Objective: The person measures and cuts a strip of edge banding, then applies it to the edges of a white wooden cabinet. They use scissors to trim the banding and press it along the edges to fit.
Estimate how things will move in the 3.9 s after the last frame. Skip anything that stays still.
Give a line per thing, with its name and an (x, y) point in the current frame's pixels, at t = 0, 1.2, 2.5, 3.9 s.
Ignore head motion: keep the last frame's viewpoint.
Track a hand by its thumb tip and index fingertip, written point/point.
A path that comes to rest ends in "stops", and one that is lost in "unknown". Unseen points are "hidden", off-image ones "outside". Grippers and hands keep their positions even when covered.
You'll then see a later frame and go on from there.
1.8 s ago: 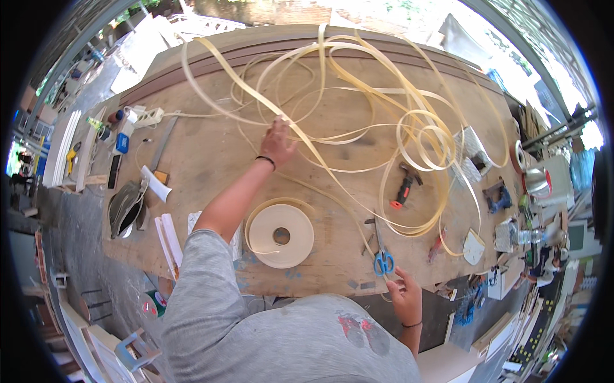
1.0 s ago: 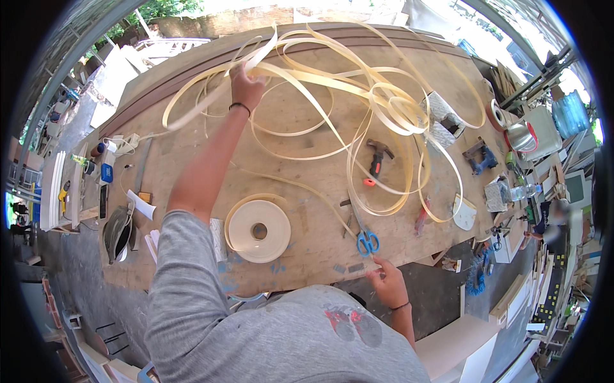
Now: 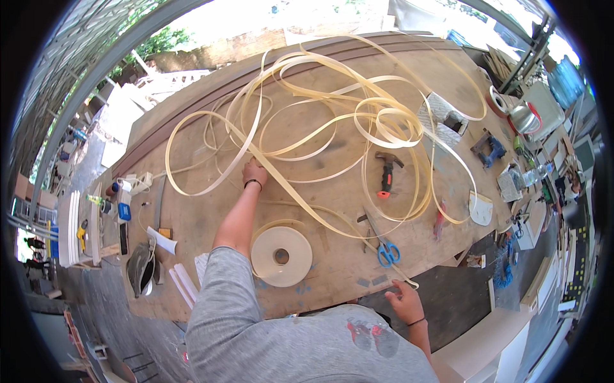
long cream edge banding strip: (257, 155) (295, 206) (352, 243) (317, 263)
left hand: (260, 165)/(255, 157) (222, 137)/(227, 140) (241, 177)/(243, 180) (259, 167)/(255, 167)
right hand: (388, 296)/(394, 282) (369, 254)/(370, 241) (427, 294)/(441, 246) (490, 51)/(488, 52)

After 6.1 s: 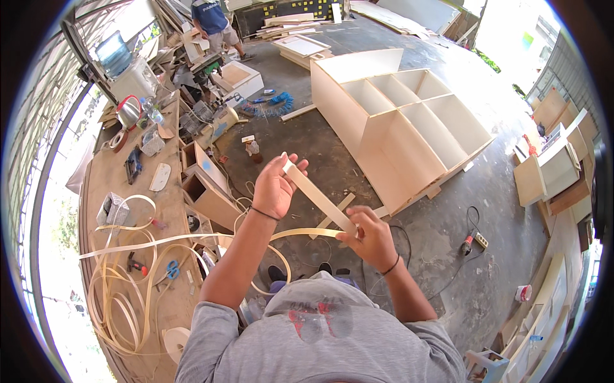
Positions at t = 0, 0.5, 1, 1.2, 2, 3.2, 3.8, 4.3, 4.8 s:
long cream edge banding strip: (321, 201) (329, 196) (327, 220) (335, 239) (297, 170) (305, 91) (325, 77) (323, 61) (303, 48)
left hand: (281, 152)/(287, 154) (303, 167)/(290, 149) (282, 153)/(277, 144) (257, 139)/(262, 141) (295, 167)/(307, 187) (281, 79)/(291, 82) (288, 53)/(292, 53) (301, 40)/(305, 41) (284, 25)/(287, 26)
right hand: (339, 236)/(352, 223) (362, 265)/(367, 221) (362, 266)/(360, 242) (358, 273)/(355, 249) (291, 151)/(297, 144) (315, 95)/(318, 97) (353, 92)/(355, 96) (347, 81)/(351, 83) (344, 74)/(346, 74)

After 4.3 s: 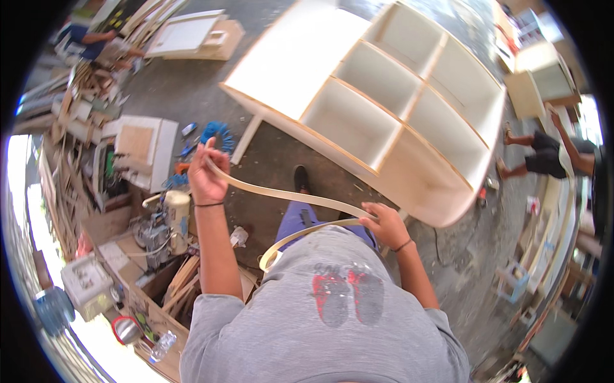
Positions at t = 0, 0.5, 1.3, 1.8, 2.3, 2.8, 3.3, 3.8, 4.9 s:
long cream edge banding strip: (293, 196) (242, 219) (277, 327) (293, 357) (272, 373) (263, 380) (262, 378) (263, 380) (263, 342)
left hand: (199, 147)/(208, 141) (160, 233)/(159, 207) outside/(235, 380) outside outside (283, 381)/(283, 380) (282, 381)/(282, 380) (281, 381)/(281, 380) (268, 350)/(263, 347)
right hand: (362, 222)/(365, 207) (341, 189)/(342, 177) (313, 250)/(303, 248) (291, 302)/(280, 298) (246, 324)/(241, 320) (246, 373)/(238, 372) (245, 370)/(236, 368) (243, 368)/(233, 366) (309, 282)/(306, 274)

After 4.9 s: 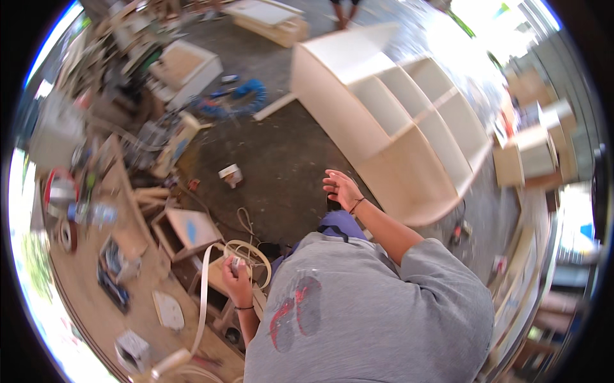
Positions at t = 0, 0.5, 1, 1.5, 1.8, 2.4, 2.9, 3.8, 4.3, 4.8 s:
long cream edge banding strip: (240, 247) (317, 189) (331, 179) (337, 183) (333, 177) (349, 170) (391, 126) (363, 59) (374, 42) (352, 38)
left hand: (241, 262)/(235, 258) (312, 216)/(302, 211) (329, 210)/(318, 205) (333, 208)/(322, 202) (337, 210)/(325, 204) (346, 187)/(334, 181) (399, 89)/(389, 87) (343, 26)/(340, 23) (358, 22)/(358, 11) (336, 15)/(332, 10)
right hand: (332, 175)/(327, 173) (387, 167)/(391, 158) (384, 160)/(386, 148) (386, 167)/(383, 154) (384, 159)/(384, 146) (387, 178)/(384, 178) (389, 159)/(377, 152) (379, 98)/(383, 101) (400, 73)/(400, 68) (373, 66)/(374, 63)

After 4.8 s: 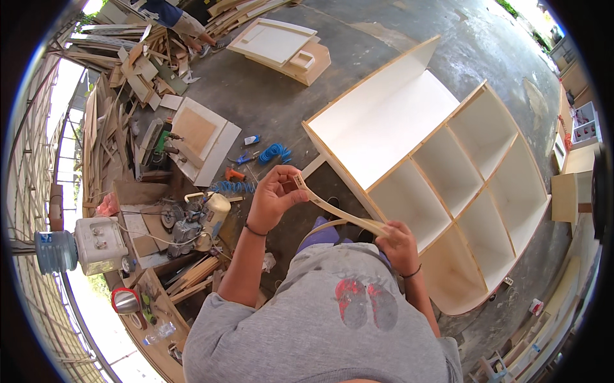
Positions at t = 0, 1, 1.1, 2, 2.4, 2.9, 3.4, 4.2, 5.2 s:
long cream edge banding strip: (343, 214) (329, 151) (327, 150) (326, 151) (326, 152) (326, 151) (326, 153) stops
left hand: (305, 195)/(300, 175) (307, 129)/(302, 127) (306, 130)/(302, 127) (306, 130)/(302, 127) (304, 132)/(301, 128) (305, 129)/(301, 128) (304, 128)/(299, 128) (304, 128)/(299, 128) (337, 164)/(333, 169)
right hand: (381, 239)/(385, 228) (349, 168)/(351, 170) (347, 167)/(349, 169) (346, 169)/(348, 171) (346, 169)/(348, 171) (346, 168)/(348, 170) (345, 172)/(348, 172) stops

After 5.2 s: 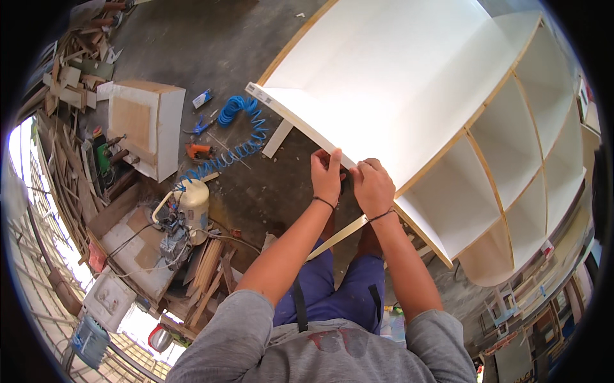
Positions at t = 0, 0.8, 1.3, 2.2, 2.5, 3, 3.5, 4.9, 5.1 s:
long cream edge banding strip: (317, 137) (348, 207) (388, 214) (419, 256) (437, 272) (448, 274) (440, 258) stops
left hand: (337, 149)/(331, 153) (328, 146)/(329, 152) (331, 143)/(329, 147) (416, 307)/(418, 297) (444, 296)/(443, 292) (454, 283)/(455, 273) (436, 274)/(442, 265) (441, 262)/(444, 257) (443, 260)/(442, 256)
right hand: (355, 170)/(360, 166) (338, 231)/(313, 243) (418, 241)/(407, 253) (429, 272)/(423, 265) (454, 291)/(443, 291) (460, 287)/(447, 291) (451, 274)/(451, 278) (449, 271)/(448, 274) (449, 271)/(448, 274)

